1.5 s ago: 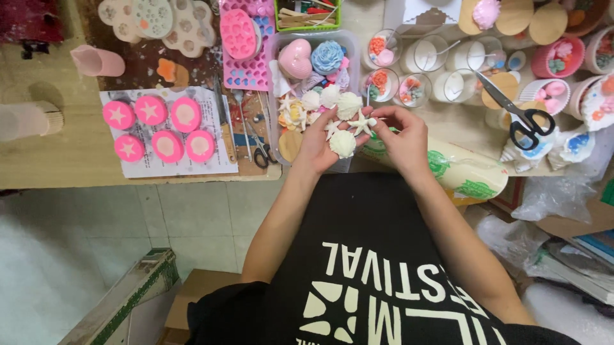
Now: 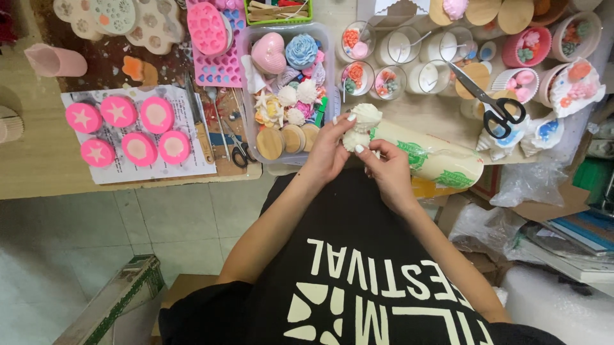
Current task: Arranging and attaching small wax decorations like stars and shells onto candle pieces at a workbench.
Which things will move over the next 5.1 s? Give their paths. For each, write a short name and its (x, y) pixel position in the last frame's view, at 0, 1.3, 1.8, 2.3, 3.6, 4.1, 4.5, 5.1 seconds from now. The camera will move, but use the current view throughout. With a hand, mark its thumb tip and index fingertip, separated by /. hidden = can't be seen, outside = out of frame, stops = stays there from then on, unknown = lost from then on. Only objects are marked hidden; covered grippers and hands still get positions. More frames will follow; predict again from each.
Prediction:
white wax shells: (362, 126) (336, 124) (298, 114) stops
white wax starfish: hidden hidden (251, 133) (278, 120) hidden hidden hidden hidden
left hand: (348, 118)/(361, 113) (323, 129)/(328, 128) (259, 128)/(258, 129) (283, 122)/(276, 114) (263, 78)/(265, 79) (265, 83)/(257, 76) (287, 96)/(279, 91) (307, 103)/(340, 101)
right hand: (359, 150)/(360, 150) (345, 136)/(343, 132) (307, 120)/(313, 112) (314, 114)/(314, 100) (378, 125)/(379, 117) (379, 129)/(380, 121) (366, 124)/(361, 118) (368, 131)/(365, 116)

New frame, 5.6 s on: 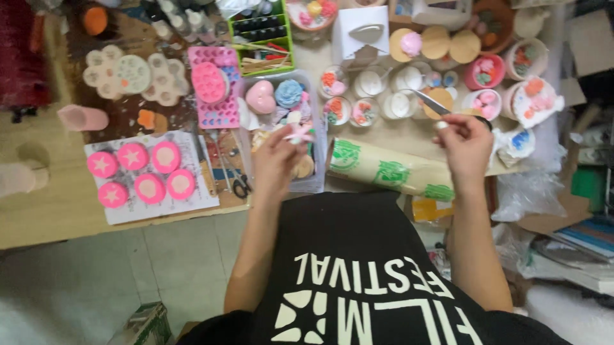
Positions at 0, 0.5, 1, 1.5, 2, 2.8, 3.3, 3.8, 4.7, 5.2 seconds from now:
pink wax starfish: (300, 134) (309, 133) (352, 153) (388, 136) (391, 137) hidden hidden hidden hidden hidden
roll of plastic wrap with green print: (391, 172) (404, 166) (396, 169) (399, 170) (403, 171) (391, 169) (397, 174) (402, 173) stops
left hand: (293, 143)/(291, 128) (302, 140)/(297, 132) (349, 155)/(346, 146) (386, 137)/(382, 130) (389, 134)/(388, 128) (380, 139)/(384, 132) (388, 151)/(386, 144) (412, 153)/(413, 149) (412, 143)/(411, 139) (399, 147)/(395, 143)
right hand: (442, 129)/(442, 117) (435, 173)/(433, 154) (415, 171)/(419, 163) (425, 161)/(426, 158) (428, 164)/(422, 158) (402, 161)/(404, 146) (410, 151)/(410, 151) (427, 154)/(426, 147) (419, 176)/(416, 173) (423, 178)/(425, 172)

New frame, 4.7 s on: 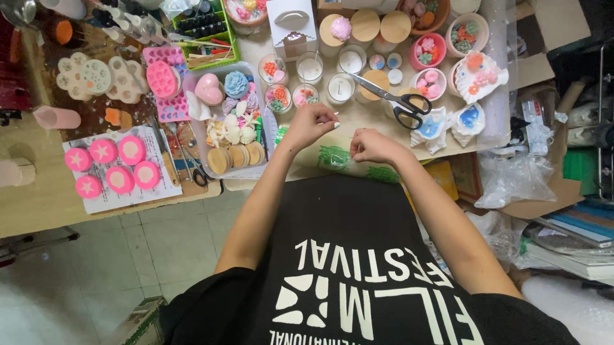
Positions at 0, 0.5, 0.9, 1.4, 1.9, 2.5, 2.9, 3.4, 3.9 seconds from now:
roll of plastic wrap with green print: (338, 157) (340, 154) (340, 158) (344, 153) (345, 145) stops
left hand: (335, 125)/(334, 122) (331, 132)/(329, 129) (343, 130)/(344, 127) (365, 146)/(367, 140) (373, 107)/(385, 114) (382, 112)/(394, 115) (376, 148)/(391, 115) (372, 144)/(384, 132) (375, 141)/(377, 131)
right hand: (357, 159)/(355, 156) (354, 160)/(355, 153) (381, 140)/(382, 139) (406, 134)/(408, 132) (402, 132)/(402, 130) (403, 118)/(406, 116) (402, 102)/(405, 100) (382, 128)/(387, 125) (409, 118)/(414, 102)

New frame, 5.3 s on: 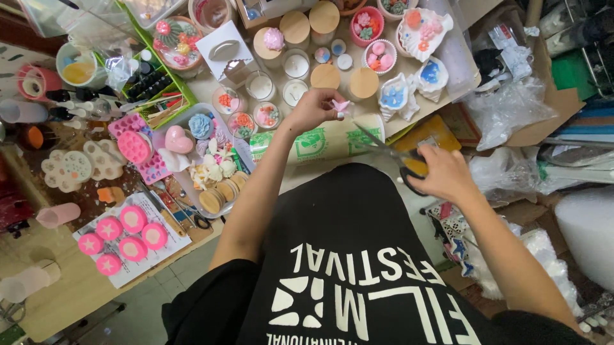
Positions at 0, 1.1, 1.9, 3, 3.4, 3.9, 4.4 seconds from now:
pink wax starfish: (340, 106) (334, 91) (306, 87) (320, 110) (334, 117) (340, 135) (337, 128)
large black-handled scissors: (393, 154) (367, 135) (347, 79) (335, 81) stops
left hand: (338, 117)/(341, 107) (332, 98)/(337, 90) (298, 93)/(303, 86) (311, 119)/(320, 101) (323, 123)/(327, 105) (331, 140)/(327, 130) (334, 136)/(333, 118)
right hand: (407, 179)/(418, 158) (383, 155)/(387, 134) (363, 92)/(366, 71) (351, 93)/(350, 91) (342, 113)/(345, 104) (349, 128)/(354, 116) (355, 132)/(359, 123)

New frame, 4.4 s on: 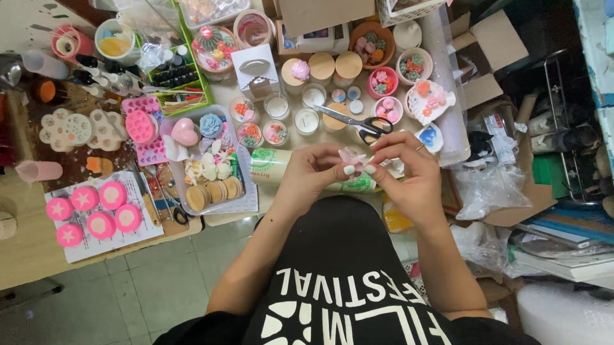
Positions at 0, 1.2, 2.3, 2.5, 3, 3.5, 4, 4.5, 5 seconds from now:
pink wax starfish: (353, 162) (347, 173) (354, 156) (353, 156) (345, 139) (342, 141) (339, 132) (333, 137) (347, 146)
left hand: (348, 168)/(350, 153) (347, 180)/(349, 164) (354, 169)/(347, 145) (354, 169)/(352, 135) (344, 147)/(342, 132) (342, 149)/(340, 142) (334, 139)/(336, 128) (329, 140)/(332, 129) (339, 148)/(346, 137)
right hand: (369, 169)/(375, 161) (378, 162)/(376, 158) (350, 157)/(367, 144) (350, 161)/(354, 148) (364, 158)/(352, 142) (372, 156)/(359, 139) (356, 151)/(370, 141) (372, 143)/(375, 139) (360, 132)/(363, 129)

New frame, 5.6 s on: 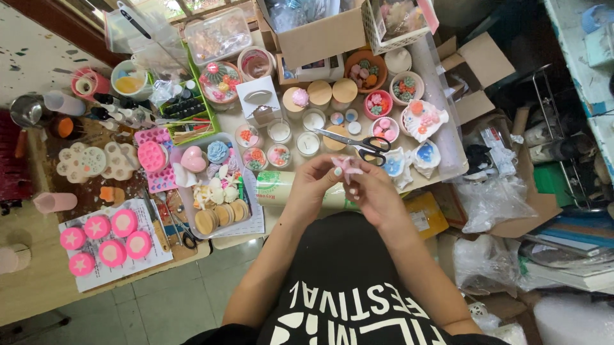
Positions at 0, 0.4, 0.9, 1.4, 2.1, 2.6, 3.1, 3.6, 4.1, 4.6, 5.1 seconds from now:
pink wax starfish: (345, 168) (348, 169) (351, 170) (352, 164) (351, 173) (353, 175) (352, 170) (341, 173) (324, 183) (257, 179) (239, 184)
left hand: (340, 171)/(345, 160) (344, 174)/(348, 161) (346, 175)/(349, 163) (352, 173)/(350, 158) (348, 180)/(352, 174) (348, 182)/(353, 176) (353, 177)/(354, 166) (344, 181)/(345, 168) (322, 187)/(323, 180) (248, 184)/(251, 180) (228, 189)/(234, 185)
right hand: (350, 170)/(343, 165) (365, 168)/(360, 165) (358, 169)/(347, 164) (362, 175)/(359, 170) (376, 178)/(372, 168) (373, 177)/(375, 173) (362, 171)/(362, 167) (358, 176)/(351, 175) (333, 183)/(332, 181) (363, 168)/(361, 160) (400, 178)/(398, 172)

